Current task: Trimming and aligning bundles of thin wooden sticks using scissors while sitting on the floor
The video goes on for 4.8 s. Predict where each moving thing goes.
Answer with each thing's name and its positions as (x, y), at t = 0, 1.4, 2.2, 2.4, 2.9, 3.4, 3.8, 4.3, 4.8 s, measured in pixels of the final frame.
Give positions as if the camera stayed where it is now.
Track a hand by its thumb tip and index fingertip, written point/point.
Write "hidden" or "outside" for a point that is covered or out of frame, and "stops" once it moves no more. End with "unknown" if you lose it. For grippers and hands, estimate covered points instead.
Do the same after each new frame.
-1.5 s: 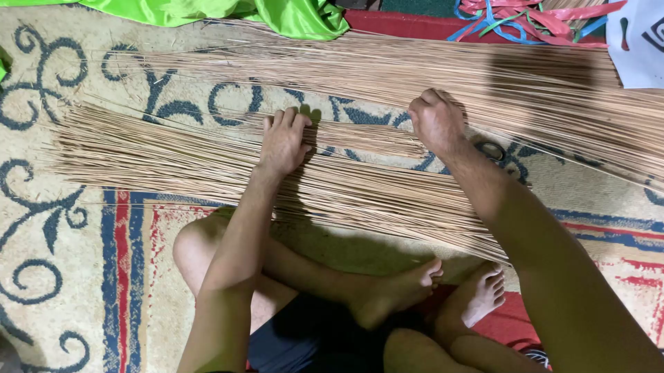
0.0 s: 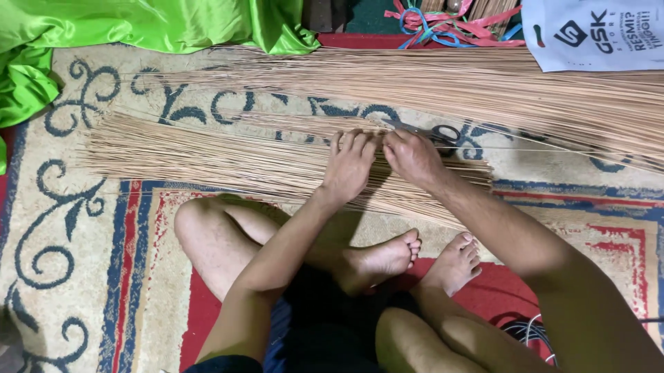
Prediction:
small bunch of long thin sticks: (420, 139) (400, 161) (330, 152) (304, 151) (329, 153) (326, 164) (326, 165) (327, 157) (329, 154)
left hand: (372, 160)/(375, 144) (361, 164)/(359, 163) (357, 162)/(355, 160) (397, 175)/(395, 173) (404, 168)/(417, 166) (397, 184)/(412, 183) (395, 186)/(410, 186) (391, 167)/(406, 163) (394, 163)/(409, 160)
right hand: (384, 149)/(389, 146) (435, 172)/(435, 172) (451, 178)/(451, 177) (426, 180)/(425, 180) (478, 179)/(473, 174) (481, 201)/(479, 195) (482, 201)/(480, 199) (490, 177)/(497, 167) (499, 165)/(507, 153)

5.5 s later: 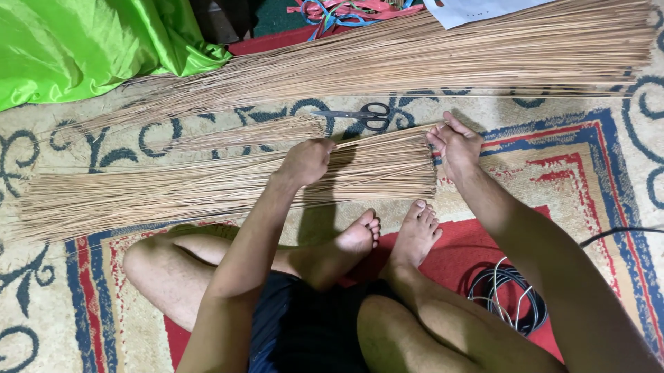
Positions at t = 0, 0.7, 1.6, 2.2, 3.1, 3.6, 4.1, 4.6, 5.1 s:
small bunch of long thin sticks: (259, 168) (276, 174) (293, 163) (335, 157) (385, 163) (396, 157) (419, 154) (422, 157) (414, 160)
left hand: (324, 164)/(332, 158) (339, 172)/(345, 173) (324, 174)/(331, 170) (312, 173)/(320, 170) (333, 172)/(340, 170) (308, 177)/(315, 172) (302, 178)/(309, 175) (310, 176)/(315, 173) (309, 169)/(308, 157)
right hand: (439, 125)/(446, 113) (393, 138)/(391, 122) (369, 167)/(367, 167) (378, 164)/(378, 164) (360, 169)/(356, 169) (370, 162)/(368, 163) (367, 163)/(370, 164) (359, 165)/(359, 167) (324, 165)/(326, 172)

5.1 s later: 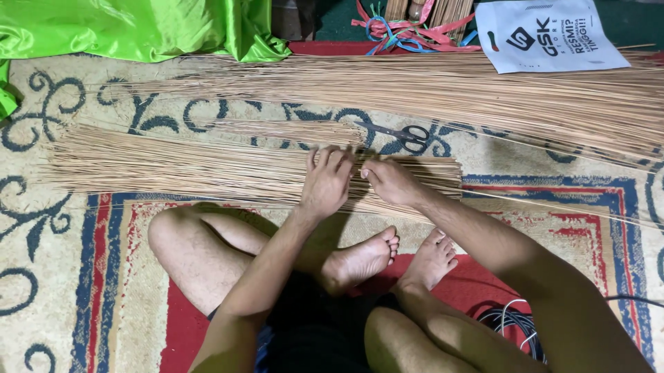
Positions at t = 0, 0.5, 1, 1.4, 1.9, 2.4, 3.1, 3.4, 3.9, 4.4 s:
black-handled scissors: (398, 134) (398, 134) (394, 134) (400, 136) (370, 116) (348, 127) (339, 131) (338, 132) (387, 125) (401, 120)
small bunch of long thin sticks: (456, 189) (443, 187) (437, 176) (430, 174) (421, 172) (425, 177) (421, 176) (423, 175) (448, 180) (486, 194)
left hand: (350, 175)/(352, 164) (333, 160)/(329, 146) (329, 156)/(330, 146) (328, 151)/(325, 139) (328, 145)/(328, 135) (333, 146)/(336, 138) (332, 148)/(336, 141) (331, 151)/(334, 144) (320, 155)/(322, 146) (321, 155)/(322, 147)
right hand: (367, 175)/(367, 182) (361, 167)/(358, 173) (415, 143)/(416, 141) (416, 153)/(421, 144) (381, 141)/(390, 118) (370, 131)/(384, 127) (357, 135)/(368, 124) (356, 139)/(365, 130) (406, 138)/(408, 127) (417, 132)/(419, 124)

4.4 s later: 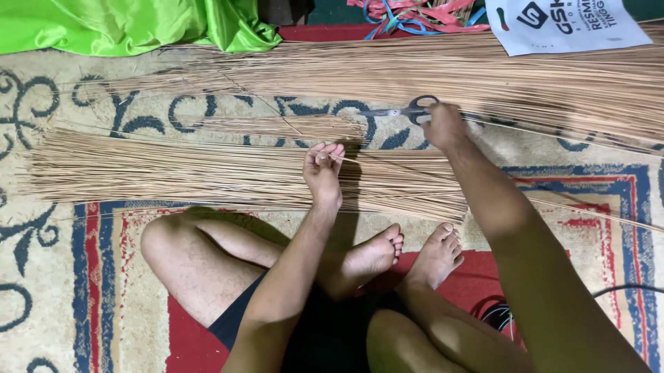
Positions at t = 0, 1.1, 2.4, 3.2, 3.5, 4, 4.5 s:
small bunch of long thin sticks: (498, 193) (492, 188) (411, 175) (330, 171) (305, 170) (302, 169) (300, 166)
left hand: (321, 154)/(321, 145) (348, 175)/(359, 161) (362, 179)/(366, 180) (366, 185)/(371, 182) (328, 176)/(336, 172) (356, 174)/(357, 173) (358, 173)/(356, 164)
right hand: (422, 124)/(424, 114) (377, 177)/(377, 176) (387, 181)/(383, 181) (383, 185)/(380, 187) (431, 181)/(425, 183) (467, 176)/(460, 173) (461, 180)/(458, 175)

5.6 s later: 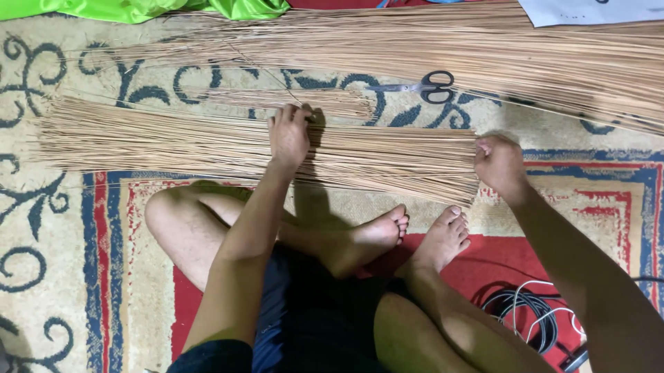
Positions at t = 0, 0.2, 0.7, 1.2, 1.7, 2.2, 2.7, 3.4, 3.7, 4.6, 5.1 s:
short thin stick tips: (270, 75) (254, 65) (263, 80) hidden hidden hidden hidden hidden hidden hidden hidden
long thin wooden stick: hidden hidden hidden hidden hidden hidden hidden (404, 80) (432, 121) (386, 131) (370, 138)
left hand: (304, 124)/(308, 118) (278, 100)/(282, 93) (275, 78)/(277, 80) (287, 98)/(291, 97) (292, 98)/(296, 96) (300, 100)/(303, 96) (305, 100)/(309, 95) (329, 101)/(331, 91) (352, 119)/(354, 117) (337, 136)/(340, 135) (378, 147)/(379, 148)
right hand: (478, 147)/(473, 139) (438, 148)/(433, 141) (377, 113)/(375, 109) (357, 79)/(362, 72) (387, 93)/(386, 84) (382, 107)/(384, 97) (374, 73)/(376, 70) (374, 84)/(376, 80) (372, 124)/(370, 121) (420, 143)/(417, 140) (392, 154)/(391, 152)

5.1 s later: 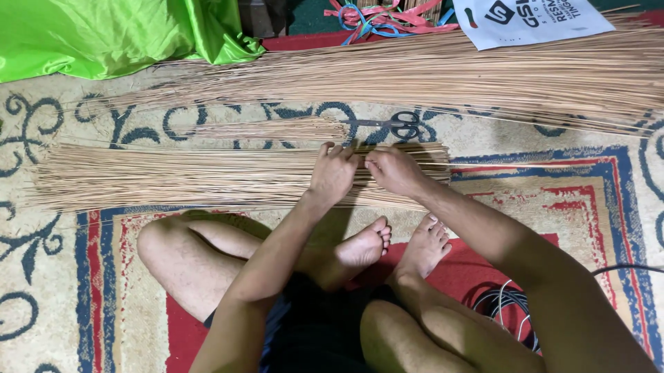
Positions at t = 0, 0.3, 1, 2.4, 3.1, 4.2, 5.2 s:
long thin wooden stick: (348, 157) (313, 151) (279, 155) (288, 157) (287, 158) (288, 153) (289, 166)
left hand: (355, 164)/(355, 165) (306, 157)/(305, 158) (332, 160)/(328, 161) (374, 165)/(378, 166) (377, 170)/(379, 170) (374, 157)/(377, 158) (377, 150)/(375, 156)
right hand: (369, 170)/(368, 168) (412, 158)/(410, 154) (396, 162)/(392, 158) (451, 169)/(449, 169) (453, 173)/(449, 170) (456, 160)/(456, 148) (455, 133)/(466, 125)

